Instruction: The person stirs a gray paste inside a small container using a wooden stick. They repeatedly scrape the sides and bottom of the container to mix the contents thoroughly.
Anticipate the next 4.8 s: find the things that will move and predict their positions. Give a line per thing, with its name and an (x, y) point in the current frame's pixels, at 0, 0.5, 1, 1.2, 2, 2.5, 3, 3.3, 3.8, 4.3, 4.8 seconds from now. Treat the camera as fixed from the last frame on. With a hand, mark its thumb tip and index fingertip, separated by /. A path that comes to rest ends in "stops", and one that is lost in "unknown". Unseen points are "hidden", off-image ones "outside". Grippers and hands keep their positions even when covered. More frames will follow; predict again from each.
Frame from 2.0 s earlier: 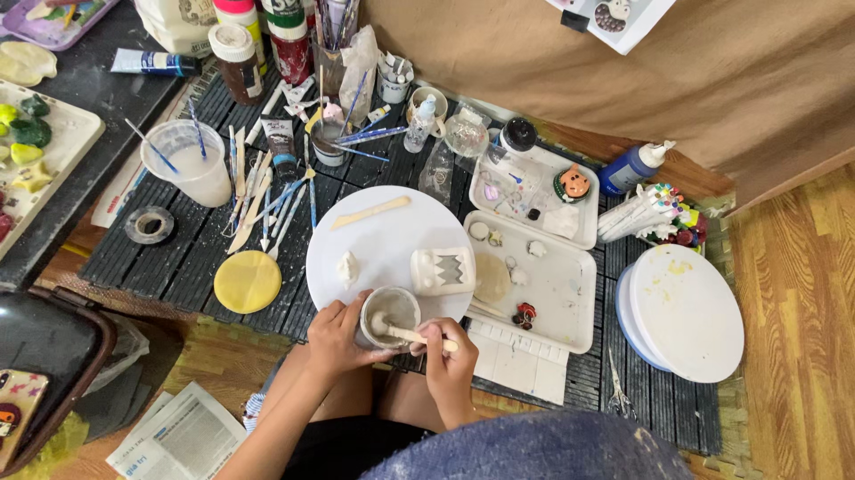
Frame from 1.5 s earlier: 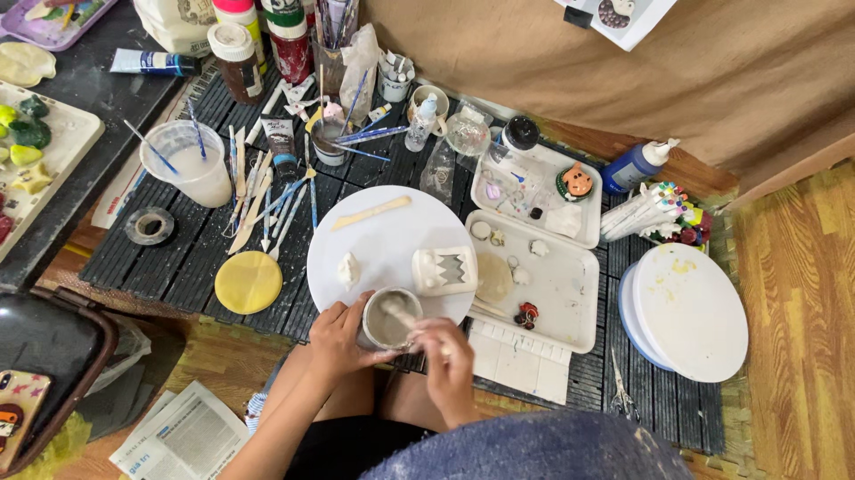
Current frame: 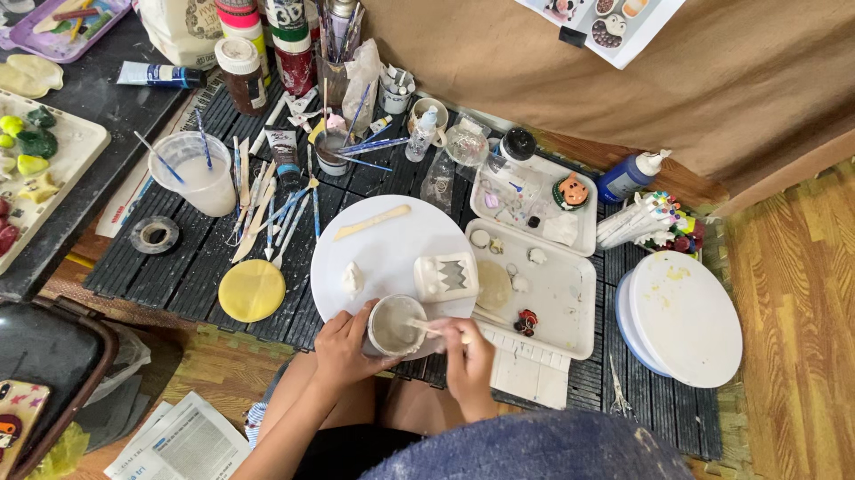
wooden stirring stick with paste-coated tip: (437, 331) (421, 338) (433, 338) (431, 334) (423, 326) (440, 325) (442, 319) (431, 318) (432, 318) (438, 331) (436, 314)
right hand: (447, 326)/(435, 326) (439, 338)/(427, 342) (445, 327)/(430, 335) (450, 335)/(440, 340) (430, 324)/(423, 330) (444, 313)/(435, 327) (465, 325)/(457, 326) (436, 325)/(431, 319) (437, 325)/(437, 316) (447, 309)/(435, 325) (453, 316)/(449, 310)

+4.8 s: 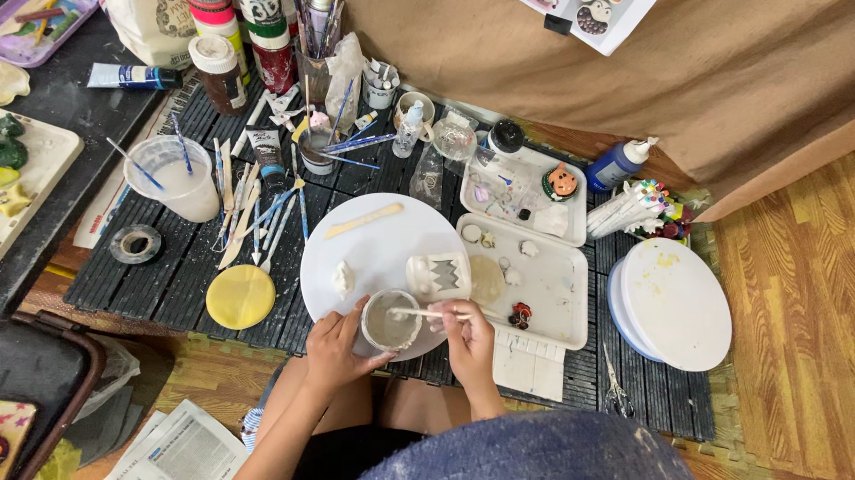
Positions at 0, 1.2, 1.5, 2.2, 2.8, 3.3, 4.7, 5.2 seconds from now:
wooden stirring stick with paste-coated tip: (429, 313) (451, 330) (451, 319) (453, 325) (470, 321) (454, 323) (457, 355) (467, 331)
left hand: (393, 348)/(364, 296) (398, 351)/(357, 306) (401, 359)/(368, 303) (398, 354)/(370, 304) (401, 355)/(369, 303) (401, 365)/(373, 300) (398, 340)/(370, 297) (396, 342)/(369, 297)
right hand: (446, 315)/(442, 309) (491, 331)/(475, 327) (505, 332)/(483, 335) (506, 317)/(489, 321) (527, 319)/(509, 319) (487, 340)/(465, 332) (489, 385)/(467, 368) (516, 348)/(492, 344)

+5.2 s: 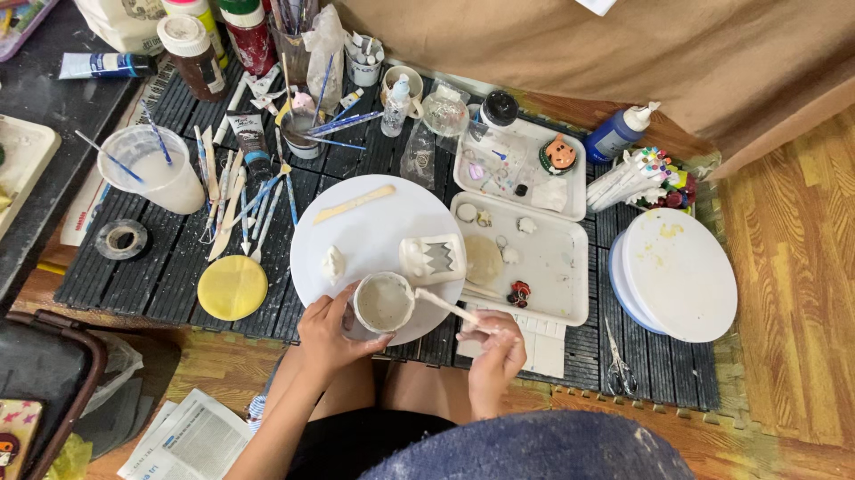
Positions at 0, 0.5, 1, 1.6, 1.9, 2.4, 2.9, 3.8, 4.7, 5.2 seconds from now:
wooden stirring stick with paste-coated tip: (460, 312) (435, 307) (442, 331) (458, 320) (455, 337) (454, 342) (437, 357) (433, 320) (430, 315) (423, 339)
left hand: (387, 327)/(356, 283) (386, 329)/(357, 285) (387, 329)/(356, 284) (388, 328)/(356, 284) (388, 327)/(353, 286) (389, 345)/(355, 288) (392, 335)/(352, 297) stops
right hand: (510, 327)/(486, 324) (466, 328)/(454, 320) (481, 338)/(461, 331) (505, 343)/(484, 330) (503, 359)/(486, 344) (495, 374)/(480, 353) (463, 395)/(451, 374) (454, 350)/(453, 339) (444, 330)/(447, 325) (451, 329)/(440, 338)

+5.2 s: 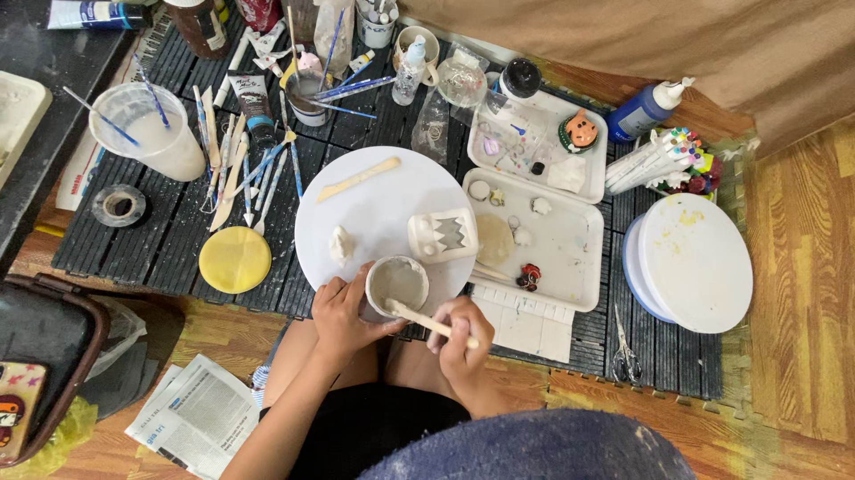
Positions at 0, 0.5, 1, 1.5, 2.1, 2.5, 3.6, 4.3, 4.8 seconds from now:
wooden stirring stick with paste-coated tip: (432, 324) (432, 310) (429, 296) (430, 296) (430, 297) (425, 292) (433, 259) (434, 290) (430, 284)
right hand: (461, 315)/(448, 323) (445, 300)/(440, 300) (441, 293)/(433, 297) (447, 288)/(436, 297) (439, 284)/(427, 298) (446, 280)/(435, 293) (439, 254)/(439, 252) (450, 283)/(445, 284) (423, 285)/(434, 283)

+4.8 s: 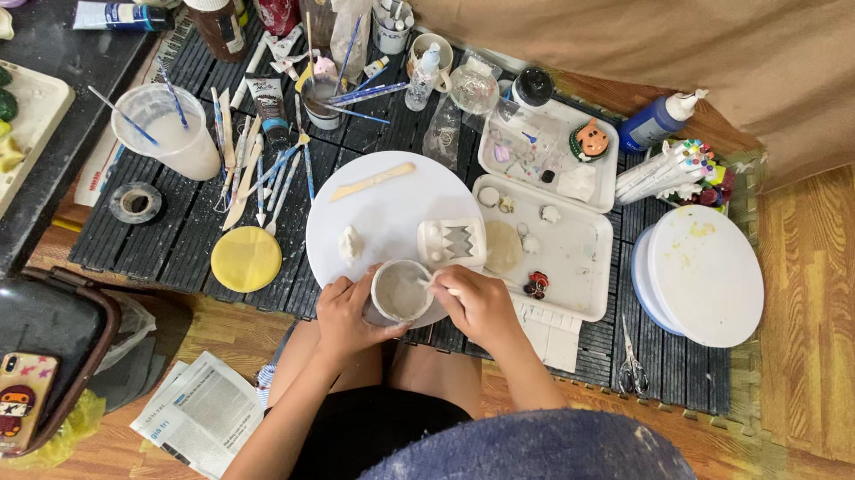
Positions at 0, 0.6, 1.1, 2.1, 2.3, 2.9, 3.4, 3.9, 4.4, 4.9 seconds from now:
wooden stirring stick with paste-coated tip: (440, 287) (434, 301) (431, 300) (461, 291) (450, 293) (477, 303) (442, 297) (487, 302) (467, 287) (475, 326)
right hand: (433, 287)/(443, 286) (458, 286)/(445, 295) (440, 300)/(438, 305) (485, 295)/(482, 288) (477, 298)/(473, 291) (509, 305)/(508, 302) (475, 298)/(469, 290) (518, 304)/(514, 302) (498, 298)/(483, 295) (510, 340)/(497, 339)

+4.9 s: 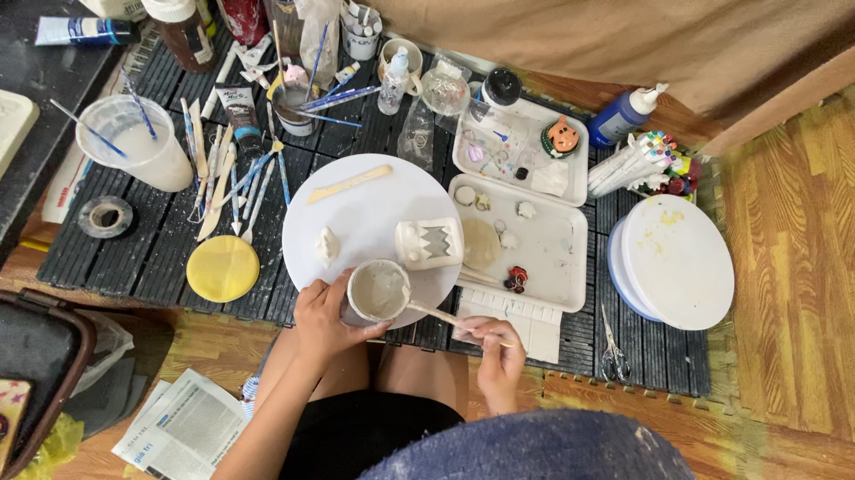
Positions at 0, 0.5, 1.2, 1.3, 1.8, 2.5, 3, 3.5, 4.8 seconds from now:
wooden stirring stick with paste-coated tip: (457, 323) (454, 298) (460, 307) (453, 304) (454, 302) (470, 302) (465, 307) (439, 305) (434, 316)
left hand: (386, 319)/(351, 272) (383, 325)/(352, 274) (391, 329)/(348, 280) (390, 333)/(351, 273) (388, 328)/(355, 277) (380, 324)/(345, 288) (376, 330)/(349, 296) (379, 337)/(339, 292) (400, 333)/(363, 274)
right hand: (491, 334)/(478, 334) (488, 308)/(473, 308) (504, 319)/(488, 316) (489, 314)/(479, 310) (494, 305)/(488, 302) (513, 309)/(504, 302) (510, 310)/(501, 308) (476, 311)/(457, 310) (484, 323)/(460, 327)

